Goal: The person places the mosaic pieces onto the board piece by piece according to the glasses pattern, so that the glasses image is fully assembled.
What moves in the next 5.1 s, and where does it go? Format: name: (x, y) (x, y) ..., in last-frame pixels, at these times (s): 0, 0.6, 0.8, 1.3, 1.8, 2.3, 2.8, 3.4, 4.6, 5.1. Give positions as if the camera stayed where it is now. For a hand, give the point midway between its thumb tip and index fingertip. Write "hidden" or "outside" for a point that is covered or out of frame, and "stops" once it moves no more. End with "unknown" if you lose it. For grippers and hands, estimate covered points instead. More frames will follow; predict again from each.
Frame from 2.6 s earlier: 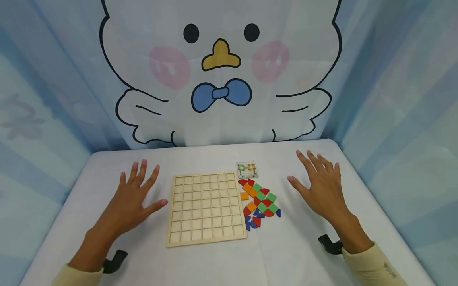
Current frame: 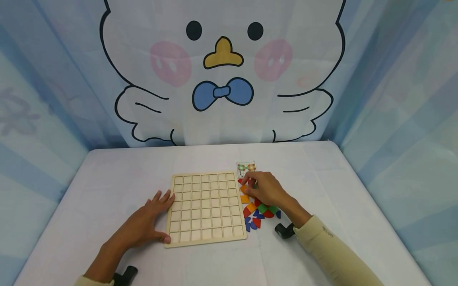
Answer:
orange square tile: (244, 189) (233, 190) stops
red quarter-circle tile: (240, 181) (240, 181) (240, 181) (240, 181) (240, 181) (242, 181) (242, 182) (232, 183) stops
right hand: (244, 187) (234, 189) (234, 189) (233, 190) (242, 180) (242, 181) (244, 180) (234, 181) (243, 187) (245, 198)

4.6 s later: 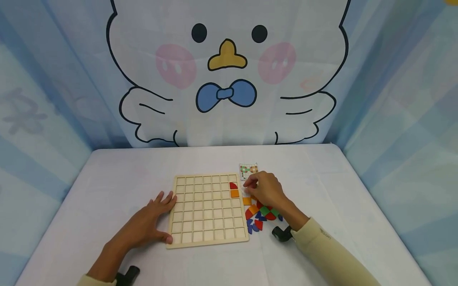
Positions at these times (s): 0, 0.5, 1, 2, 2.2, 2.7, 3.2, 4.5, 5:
orange square tile: (247, 201) (247, 201) (247, 201) (236, 189) (231, 187) (225, 186) stops
red quarter-circle tile: hidden (252, 184) (252, 184) hidden hidden hidden hidden (252, 183) (242, 184)
right hand: (245, 188) (247, 200) (246, 201) (238, 188) (233, 186) (227, 183) (229, 183) (251, 184) (242, 181)

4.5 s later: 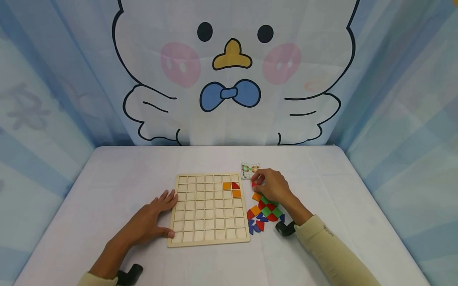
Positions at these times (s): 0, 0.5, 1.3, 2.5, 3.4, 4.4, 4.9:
red quarter-circle tile: (254, 184) (244, 184) (218, 186) stops
orange square tile: (256, 196) (256, 196) hidden (256, 197) (252, 194) (218, 193) (218, 194)
right hand: (253, 184) (244, 181) (220, 184) (255, 195) (252, 192) (221, 190) (227, 187)

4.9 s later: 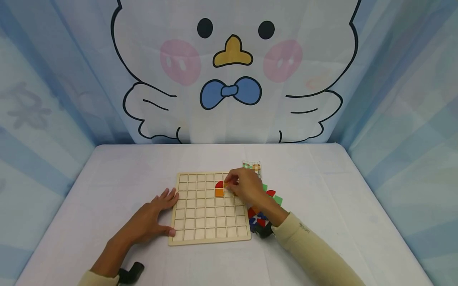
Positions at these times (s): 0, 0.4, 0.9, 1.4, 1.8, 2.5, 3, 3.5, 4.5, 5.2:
red quarter-circle tile: (270, 193) (270, 193) (270, 193) (269, 191) (256, 194) (237, 197) (221, 200) stops
right hand: (228, 185) (254, 182) (270, 190) (267, 191) (256, 192) (237, 196) (223, 198) (222, 198) (261, 187) (256, 206)

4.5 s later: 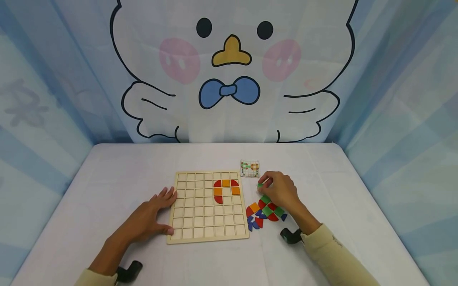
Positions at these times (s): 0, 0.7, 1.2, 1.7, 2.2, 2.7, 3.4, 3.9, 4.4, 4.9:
orange square tile: (255, 207) (254, 207) (251, 199) (229, 198) stops
red quarter-circle tile: (250, 211) (250, 211) (250, 211) (250, 211) (250, 211) (250, 211) (251, 211) (248, 200) (242, 198) (236, 199)
right hand: (259, 186) (254, 205) (251, 197) (231, 196) (229, 197) (248, 202) (251, 210) (250, 201) (242, 197) (237, 196)

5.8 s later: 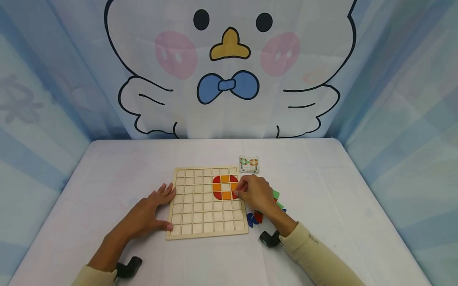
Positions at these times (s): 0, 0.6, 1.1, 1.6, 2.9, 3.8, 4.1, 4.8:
small blue semicircle tile: (258, 209) (258, 209) (257, 209) (255, 209) (243, 199) (235, 205) stops
right hand: (237, 192) (246, 189) (258, 206) (258, 209) (243, 199) (235, 202) (237, 200) (250, 216)

